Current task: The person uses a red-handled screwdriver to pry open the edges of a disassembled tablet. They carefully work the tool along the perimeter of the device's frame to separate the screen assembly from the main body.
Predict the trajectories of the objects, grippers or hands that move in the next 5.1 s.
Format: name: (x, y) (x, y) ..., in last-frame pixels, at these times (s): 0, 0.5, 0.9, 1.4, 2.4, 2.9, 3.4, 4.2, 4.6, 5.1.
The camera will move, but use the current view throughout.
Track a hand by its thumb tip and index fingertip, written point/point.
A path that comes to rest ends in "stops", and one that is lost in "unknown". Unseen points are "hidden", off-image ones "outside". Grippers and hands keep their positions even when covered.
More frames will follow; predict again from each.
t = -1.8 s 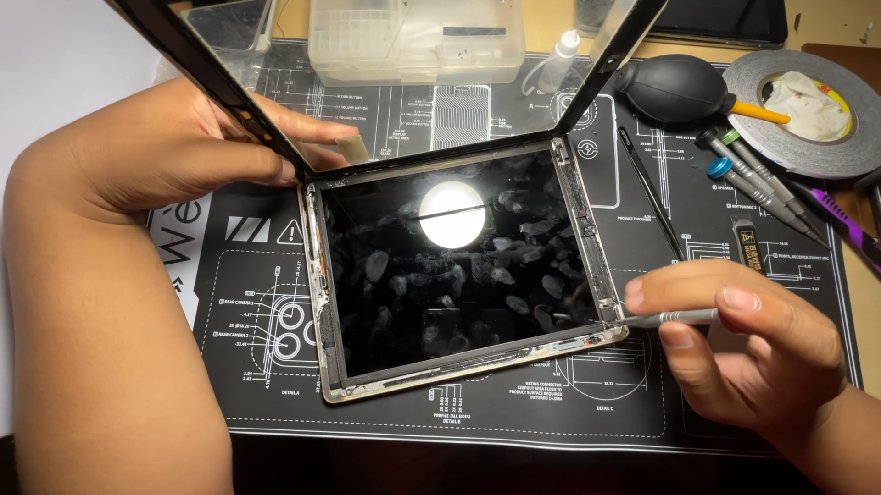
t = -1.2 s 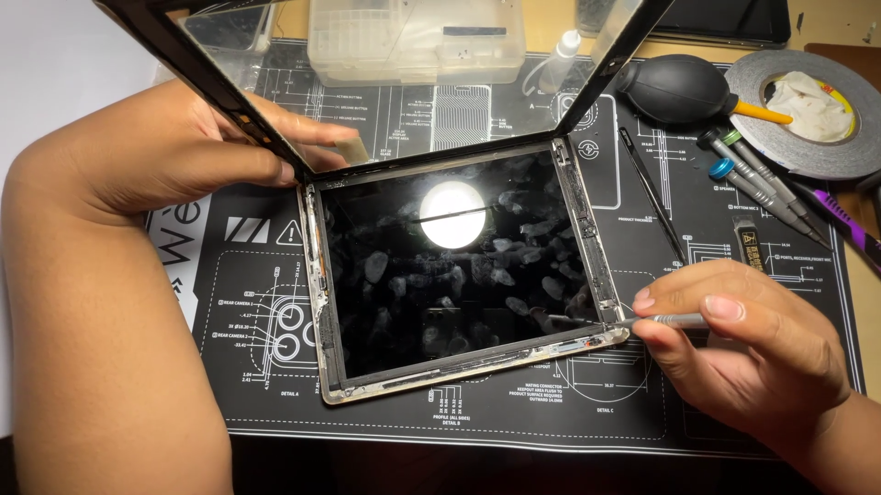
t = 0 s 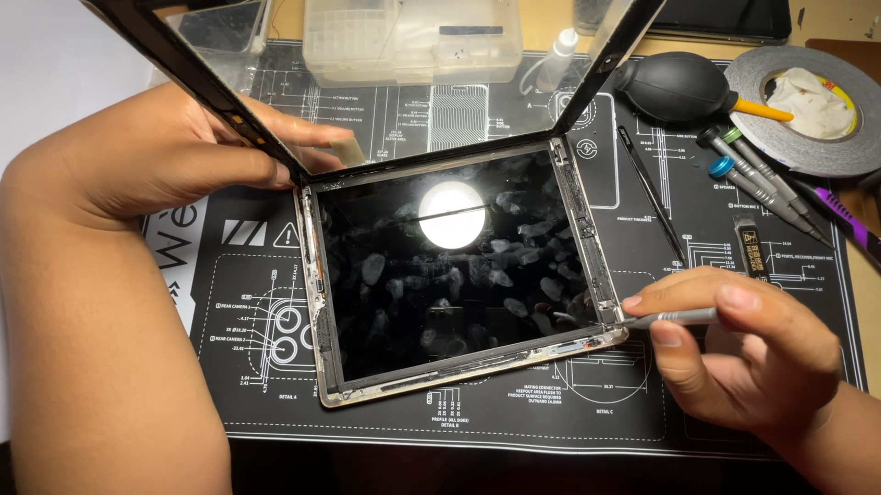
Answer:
red-capped silver screwdriver: (680, 318) (736, 279) (826, 131) outside outside outside outside (786, 45) (802, 48) (657, 61)
black-framed tablet glass panel: (401, 66) (402, 67) (409, 70) (431, 86) (436, 79) (435, 77) (434, 78) (431, 81) (426, 85) (422, 79)
left hand: (274, 179)/(348, 140) (276, 179)/(348, 141) (280, 179)/(346, 146) (285, 183)/(341, 154) (283, 179)/(344, 154) (293, 178)/(344, 152) (294, 177)/(345, 153) (277, 182)/(342, 155) (281, 186)/(338, 159) (277, 183)/(342, 150)
right hand: (666, 330)/(738, 299) (712, 287)/(845, 234) (875, 121)/(839, 91) outside outside (545, 28)/outside outside (835, 21)/(838, 5) (827, 37)/(844, 17) (642, 63)/(649, 52)

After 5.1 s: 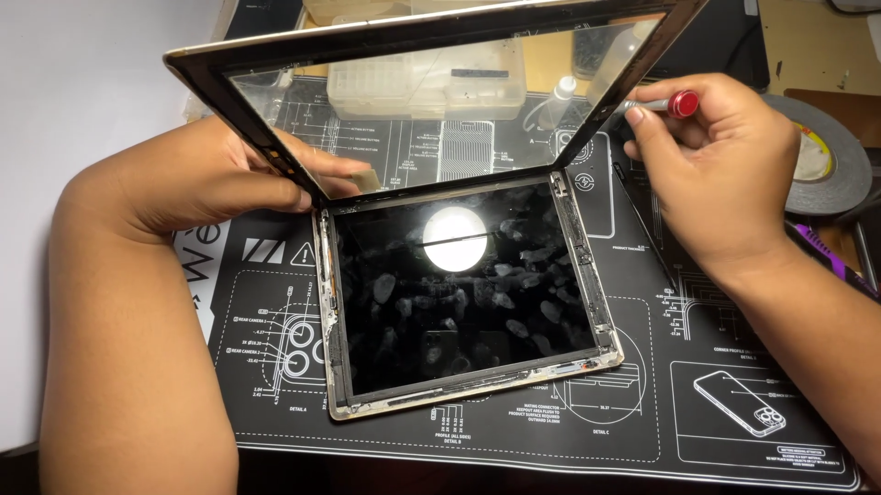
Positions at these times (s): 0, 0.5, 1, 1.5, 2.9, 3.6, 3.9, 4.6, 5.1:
red-capped silver screwdriver: (647, 106) (644, 114) (686, 120) (673, 165) (671, 155) (666, 155) (670, 156) (671, 154) (688, 157)
right hand: (634, 108)/(640, 98) (631, 115)/(635, 105) (676, 121)/(707, 81) (676, 162)/(731, 94) (670, 154)/(725, 96) (663, 157)/(718, 99) (670, 152)/(724, 98) (672, 154)/(725, 97) (691, 160)/(765, 95)

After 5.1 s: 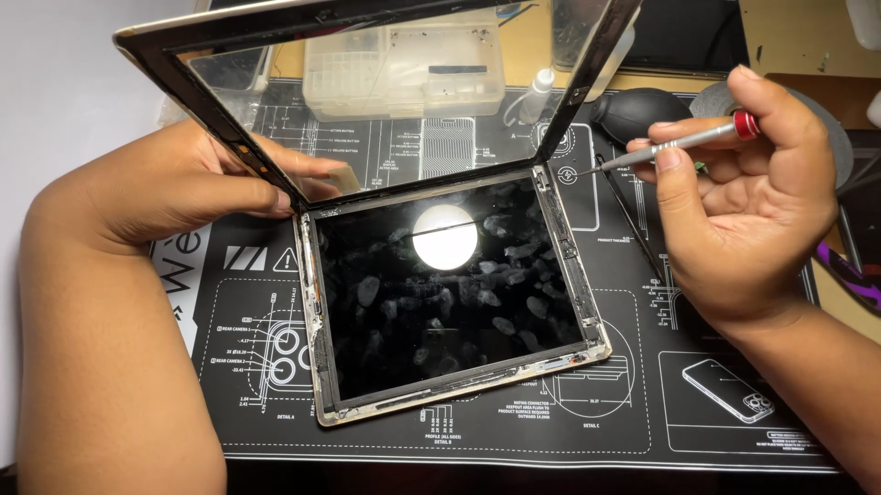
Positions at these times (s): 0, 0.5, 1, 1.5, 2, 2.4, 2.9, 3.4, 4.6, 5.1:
red-capped silver screwdriver: (666, 147) (617, 135) (603, 143) (596, 139) (597, 135) (582, 130) (586, 125) (585, 116) stops
right hand: (669, 150)/(739, 81) (617, 132)/(667, 52) (606, 142)/(645, 78) (599, 139)/(632, 75) (596, 139)/(630, 71) (572, 136)/(613, 83) (578, 124)/(616, 81) (573, 122)/(613, 73) (582, 122)/(609, 74) (578, 121)/(603, 82)

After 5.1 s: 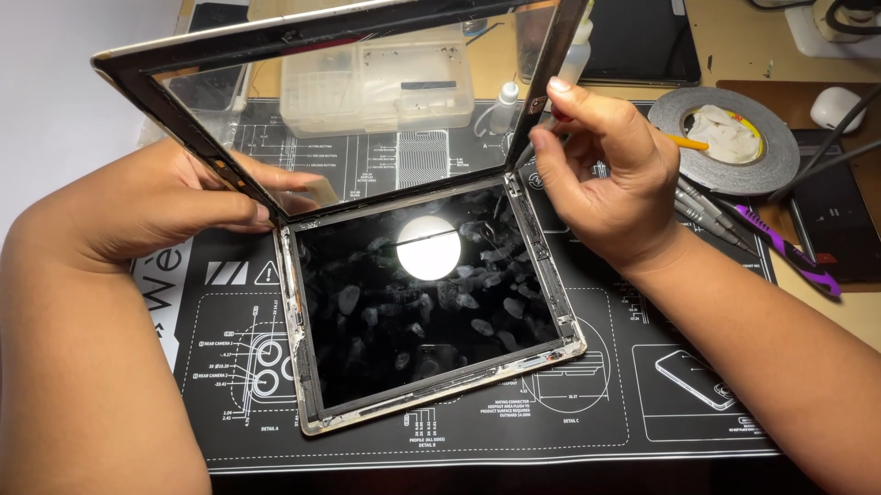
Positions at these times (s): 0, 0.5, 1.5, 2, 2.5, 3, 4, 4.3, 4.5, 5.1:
red-capped silver screwdriver: (545, 124) (549, 132) (708, 95) (623, 6) (459, 38) (451, 41) (492, 30) (564, 13) outside (666, 93)
black-framed tablet glass panel: (372, 111) (372, 112) (379, 115) (379, 117) (385, 121) (387, 124) (383, 122) (382, 119) stops
right hand: (541, 130)/(559, 93) (533, 135)/(563, 97) (708, 99)/(841, 45) (600, 8)/outside (453, 25)/(474, 10) (448, 32)/(462, 19) (506, 49)/outside outside outside (691, 64)/(694, 64)

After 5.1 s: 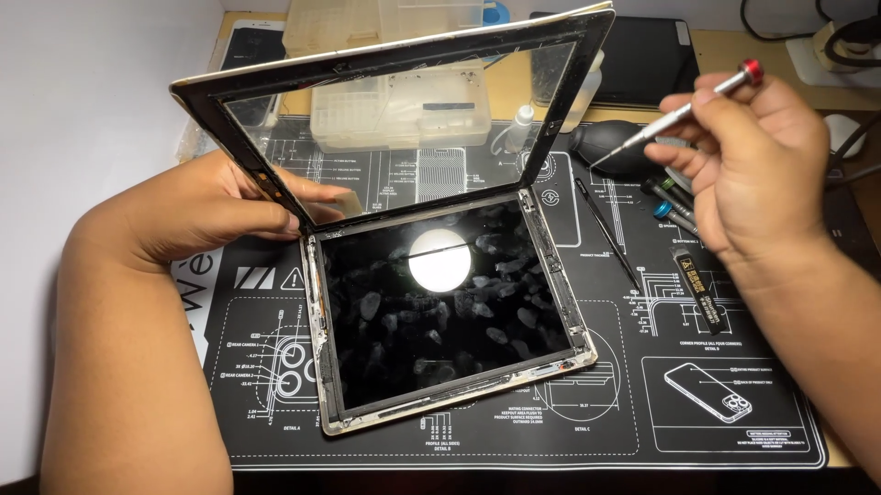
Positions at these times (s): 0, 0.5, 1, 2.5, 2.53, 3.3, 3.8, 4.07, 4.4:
red-capped silver screwdriver: (674, 118) (646, 164) (638, 173) (604, 235) (607, 234) (664, 184) (647, 180) (638, 184) (638, 186)
right hand: (699, 92)/(701, 92) (659, 147)/(663, 142) (648, 152)/(659, 149) (588, 241)/(578, 224) (591, 239)/(578, 225) (633, 192)/(670, 140) (618, 195)/(687, 128) (615, 199)/(675, 132) (618, 193)/(682, 128)

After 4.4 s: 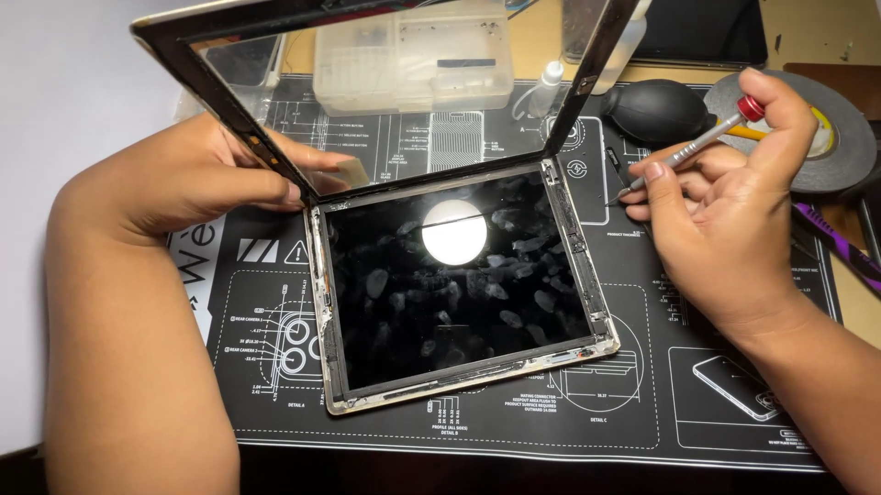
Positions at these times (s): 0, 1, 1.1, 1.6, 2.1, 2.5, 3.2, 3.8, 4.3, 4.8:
right hand: (655, 165)/(741, 87) (654, 159)/(733, 98) (657, 159)/(737, 94) (658, 159)/(737, 92) (657, 159)/(737, 91) (664, 163)/(732, 86) (650, 166)/(730, 89) (644, 165)/(726, 89) (639, 164)/(721, 87) (649, 163)/(739, 83)

